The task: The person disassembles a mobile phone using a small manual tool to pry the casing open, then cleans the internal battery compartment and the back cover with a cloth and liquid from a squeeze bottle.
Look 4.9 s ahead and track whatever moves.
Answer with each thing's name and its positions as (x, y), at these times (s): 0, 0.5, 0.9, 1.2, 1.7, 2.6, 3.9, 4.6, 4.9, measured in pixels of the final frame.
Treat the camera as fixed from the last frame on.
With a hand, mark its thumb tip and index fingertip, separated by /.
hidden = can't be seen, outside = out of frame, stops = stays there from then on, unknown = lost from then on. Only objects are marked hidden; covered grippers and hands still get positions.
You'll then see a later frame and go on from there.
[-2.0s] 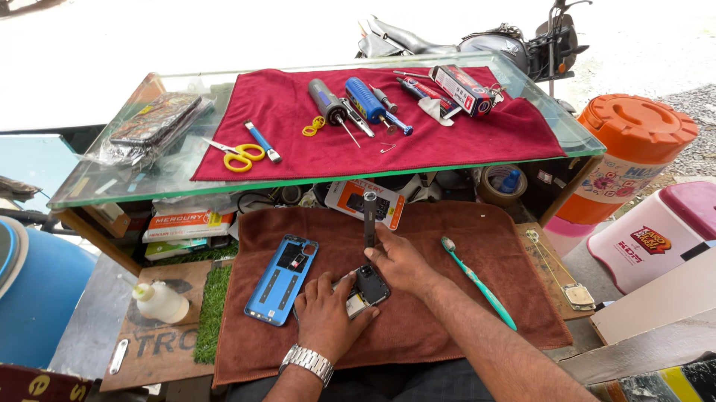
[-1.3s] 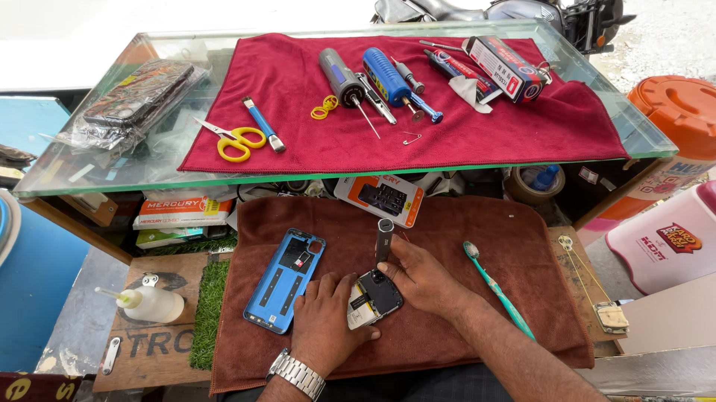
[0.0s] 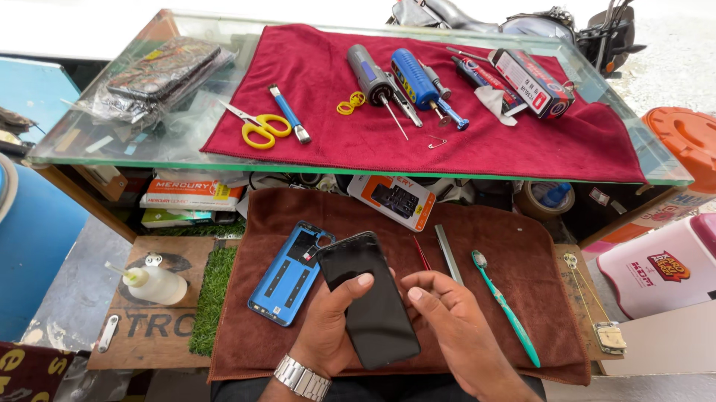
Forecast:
black smartphone with exposed battery: (368, 299) (366, 319) (370, 320) (365, 300) (367, 299) (366, 294) (365, 286) (364, 285) (359, 284)
left hand: (365, 278)/(380, 263) (365, 290)/(378, 288) (375, 289)/(381, 284) (299, 241)/(373, 257) (278, 246)/(379, 256) (252, 238)/(277, 220) (289, 254)/(317, 244) (309, 266)/(333, 257) (320, 265)/(335, 260)
right hand: (413, 293)/(402, 288) (406, 308)/(392, 317) (414, 301)/(399, 313) (428, 290)/(382, 290) (428, 291)/(378, 290) (397, 310)/(416, 271) (365, 322)/(383, 274) (383, 317)/(389, 279) (357, 331)/(388, 264)

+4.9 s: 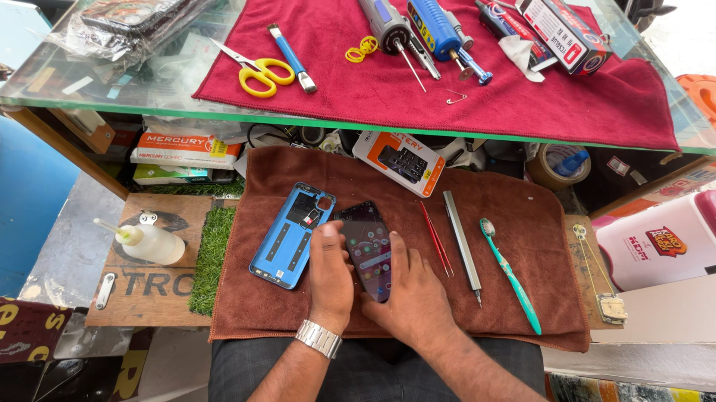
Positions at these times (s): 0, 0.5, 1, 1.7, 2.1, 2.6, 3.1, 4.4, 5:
black smartphone with exposed battery: (368, 250) (370, 279) (374, 297) (401, 236) (388, 243) (390, 249) stops
silver pen-style screwdriver: (463, 247) (463, 247) (463, 247) (463, 247) (463, 247) (471, 236) (500, 247) (444, 251) (429, 234)
left hand: (329, 229)/(344, 225) (370, 235)/(374, 225) (383, 250)/(389, 225) (350, 210)/(347, 203) (358, 193)/(347, 188) (354, 194)/(341, 183) (359, 197)/(349, 200) (374, 281)/(367, 279) (375, 280)/(367, 278)
right hand: (365, 298)/(401, 231) (415, 296)/(409, 267) (416, 288)/(401, 286) (410, 272)/(427, 224) (398, 272)/(405, 255) (469, 273)/(475, 247) (482, 278)/(475, 255) (418, 258)/(412, 250) (410, 250)/(403, 235)

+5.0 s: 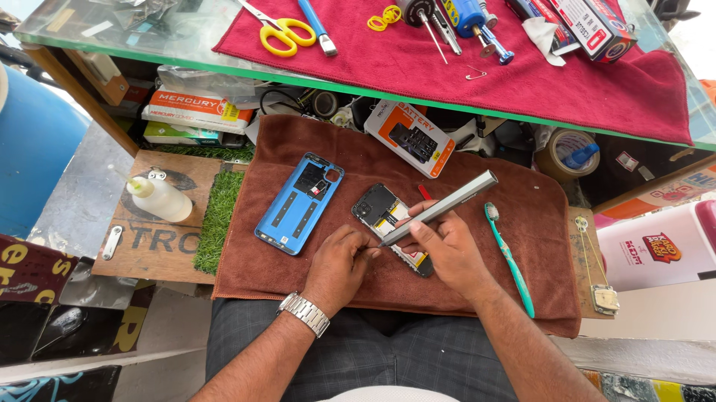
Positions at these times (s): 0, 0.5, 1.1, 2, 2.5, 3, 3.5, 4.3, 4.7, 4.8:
silver pen-style screwdriver: (439, 209) (438, 206) (429, 185) (417, 179) (417, 176) (477, 188) (467, 184) (466, 180) (426, 157) (421, 154)
left hand: (379, 252)/(371, 251) (381, 254)/(373, 250) (377, 240)/(376, 212) (376, 251)/(372, 248) stops
right hand: (416, 225)/(411, 211) (411, 231)/(409, 212) (402, 208)/(406, 188) (395, 206)/(394, 190) (399, 201)/(398, 184) (448, 190)/(456, 183) (438, 190)/(446, 178) (434, 190)/(442, 177) (410, 185)/(409, 170) (406, 184)/(405, 169)

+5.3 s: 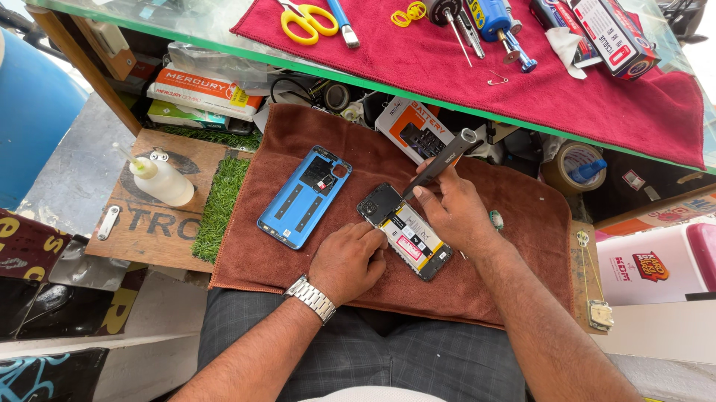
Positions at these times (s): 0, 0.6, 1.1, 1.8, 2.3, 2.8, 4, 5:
silver pen-style screwdriver: (439, 164) (440, 165) (444, 162) (443, 167) (467, 219) stops
blue phone back cover: (304, 197) (304, 197) (304, 197) (304, 197) (304, 197) (323, 174) (321, 174) (313, 174)
left hand: (380, 253)/(377, 249) (380, 254)/(378, 250) (380, 253)/(377, 250) (381, 253)/(378, 249) (379, 255)/(377, 252) (328, 186)/(325, 180) (327, 188)/(327, 185) (331, 205)/(335, 187)
right hand: (420, 190)/(420, 172) (420, 191)/(419, 172) (422, 190)/(421, 171) (426, 189)/(428, 171) (464, 239)/(481, 219) (400, 258)/(421, 217) (405, 268)/(424, 240) (404, 267)/(423, 240)

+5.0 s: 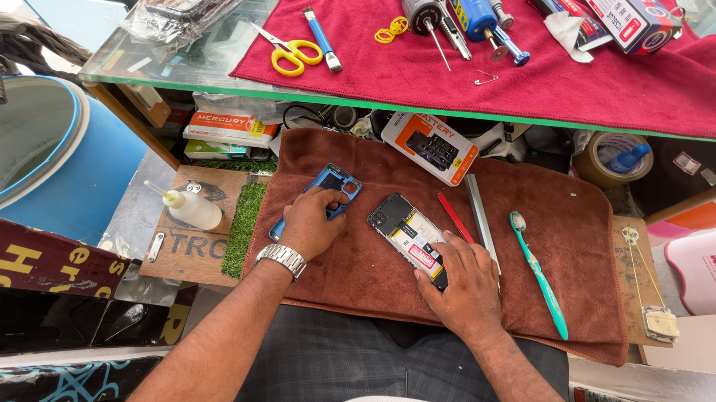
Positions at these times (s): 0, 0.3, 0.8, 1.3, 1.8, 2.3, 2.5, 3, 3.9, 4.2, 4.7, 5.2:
black smartphone with exposed battery: (411, 239) (410, 239) (410, 238) (410, 239) (412, 240) (410, 237) (411, 237) (409, 224) (418, 235) stops
blue phone back cover: (324, 192) (324, 193) (324, 190) (322, 193) (324, 192) (324, 190) (326, 190) (317, 214) (312, 213) stops
left hand: (342, 220)/(345, 203) (344, 219)/(344, 206) (342, 215)/(349, 196) (342, 215)/(347, 194) (343, 219)/(340, 208) (342, 219)/(339, 207) (341, 222)/(340, 212) (323, 244)/(323, 234) (317, 242)/(318, 235) stops
right hand: (417, 275)/(436, 247) (418, 275)/(437, 246) (417, 274)/(437, 245) (417, 275)/(437, 246) (419, 276)/(437, 246) (419, 275)/(437, 246) (418, 275)/(437, 245) (388, 255)/(386, 237) (351, 229)/(339, 231) (347, 226)/(340, 225) (357, 229)/(349, 228) (342, 238)/(341, 228)

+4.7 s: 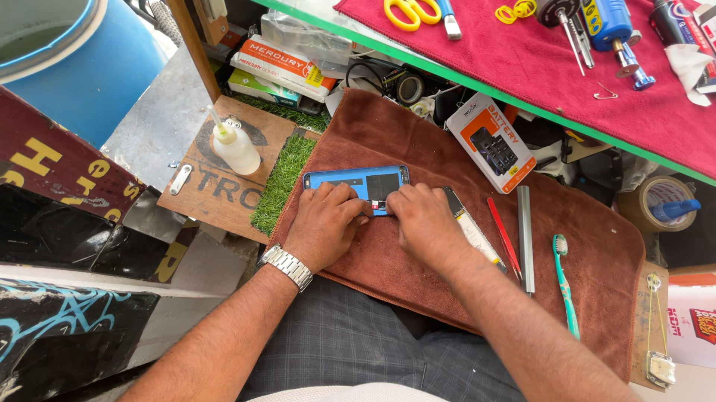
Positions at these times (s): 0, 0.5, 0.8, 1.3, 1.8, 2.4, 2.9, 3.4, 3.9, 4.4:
small white cleaning cloth: hidden hidden hidden hidden hidden hidden hidden hidden (439, 288) (481, 291)
left hand: (361, 222)/(364, 215) (361, 220)/(363, 214) (359, 219)/(362, 214) (367, 227)/(377, 209) (372, 221)/(381, 204) (394, 216)/(397, 188) (437, 120)/(440, 105) (419, 84)/(424, 64) (427, 271)/(427, 256) (240, 143)/(218, 128)
right hand: (403, 217)/(394, 213) (386, 222)/(389, 212) (387, 218)/(391, 212) (476, 251)/(487, 233) (562, 212)/(574, 192) (546, 191)/(557, 174) (573, 196)/(577, 190) (581, 200)/(589, 192) (460, 281)/(446, 262) (492, 287)/(487, 288)

